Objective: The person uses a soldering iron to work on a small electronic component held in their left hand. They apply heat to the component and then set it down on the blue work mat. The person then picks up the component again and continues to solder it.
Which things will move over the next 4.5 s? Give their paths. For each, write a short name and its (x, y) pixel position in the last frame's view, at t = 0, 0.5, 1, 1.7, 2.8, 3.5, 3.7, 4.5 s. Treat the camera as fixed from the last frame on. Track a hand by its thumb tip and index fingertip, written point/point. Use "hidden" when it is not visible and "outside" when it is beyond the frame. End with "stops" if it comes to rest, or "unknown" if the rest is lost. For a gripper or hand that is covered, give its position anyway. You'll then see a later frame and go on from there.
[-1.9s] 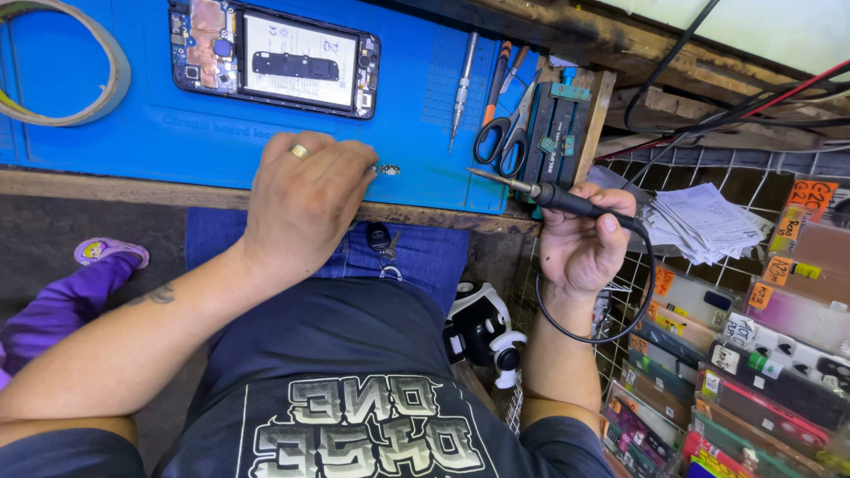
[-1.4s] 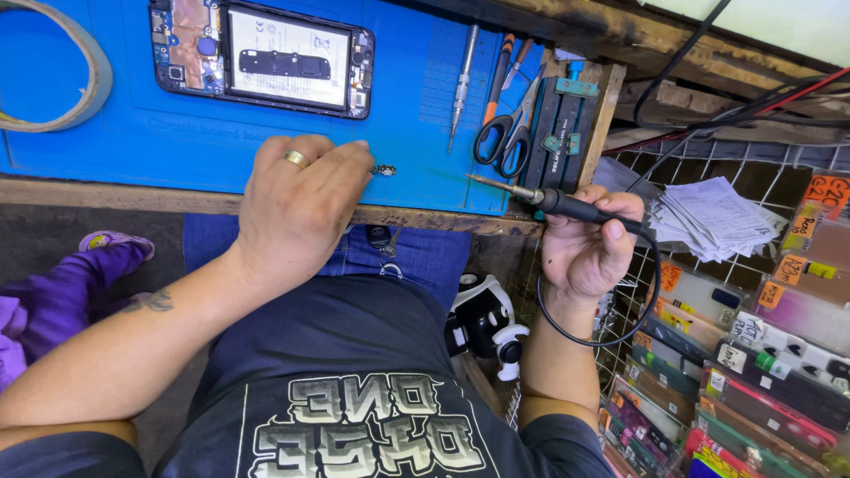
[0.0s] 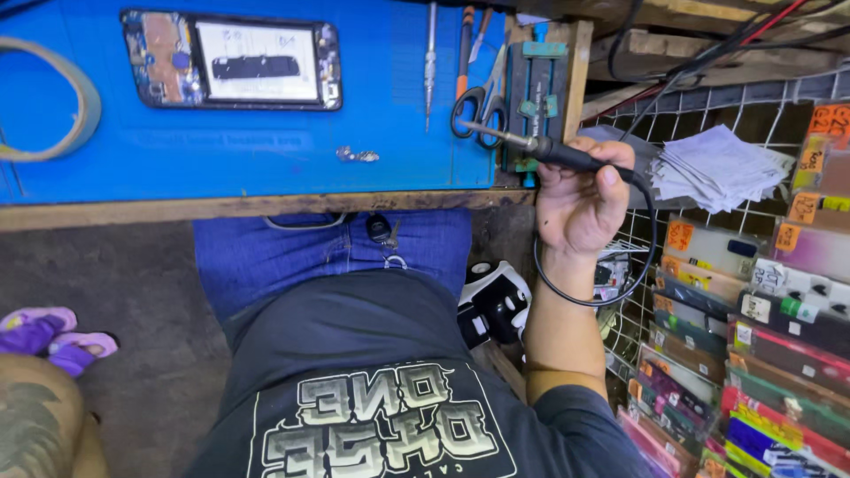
black-handled soldering iron: (549, 151) (562, 150) (568, 145) (574, 153) (566, 168) (557, 167) stops
left hand: (252, 273)/(250, 240) (272, 284)/(276, 251) (274, 283)/(281, 246) (292, 178)/(283, 166) (338, 214)/(348, 191) (339, 204)/(349, 179) (342, 203)/(351, 177) (349, 205)/(353, 186)
right hand: (609, 178)/(598, 163) (615, 175)/(604, 160) (616, 175)/(607, 159) (623, 183)/(615, 167) (619, 195)/(607, 177) stops

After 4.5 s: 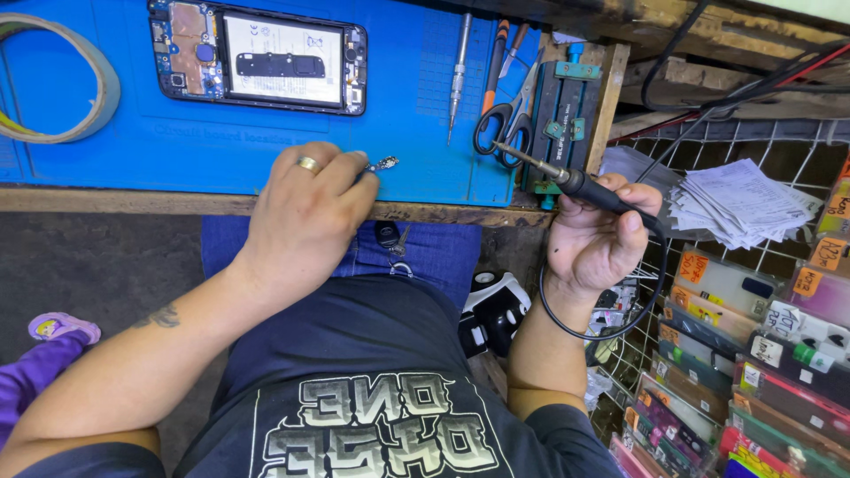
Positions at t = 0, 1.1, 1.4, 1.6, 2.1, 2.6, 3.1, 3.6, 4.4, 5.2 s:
black-handled soldering iron: (579, 186) (579, 185) (579, 188) (577, 189) (579, 190) (579, 187) (533, 212) (529, 210) (513, 220) (506, 223)
small circuit board: (381, 165) (393, 188) stops
left hand: (359, 203)/(365, 184) (384, 235)/(381, 206) (390, 238)/(389, 206) (394, 235)/(394, 208) (373, 230)/(380, 210) (371, 230)/(380, 211) (366, 203)/(379, 183) stops
right hand: (635, 220)/(629, 196) (635, 218)/(625, 198) (636, 222)/(625, 199) (635, 222)/(627, 197) (636, 223)/(629, 199) (636, 220)/(629, 195) (589, 232)/(594, 211) (583, 230)/(589, 209) (568, 243)/(573, 219) (560, 246)/(565, 224)

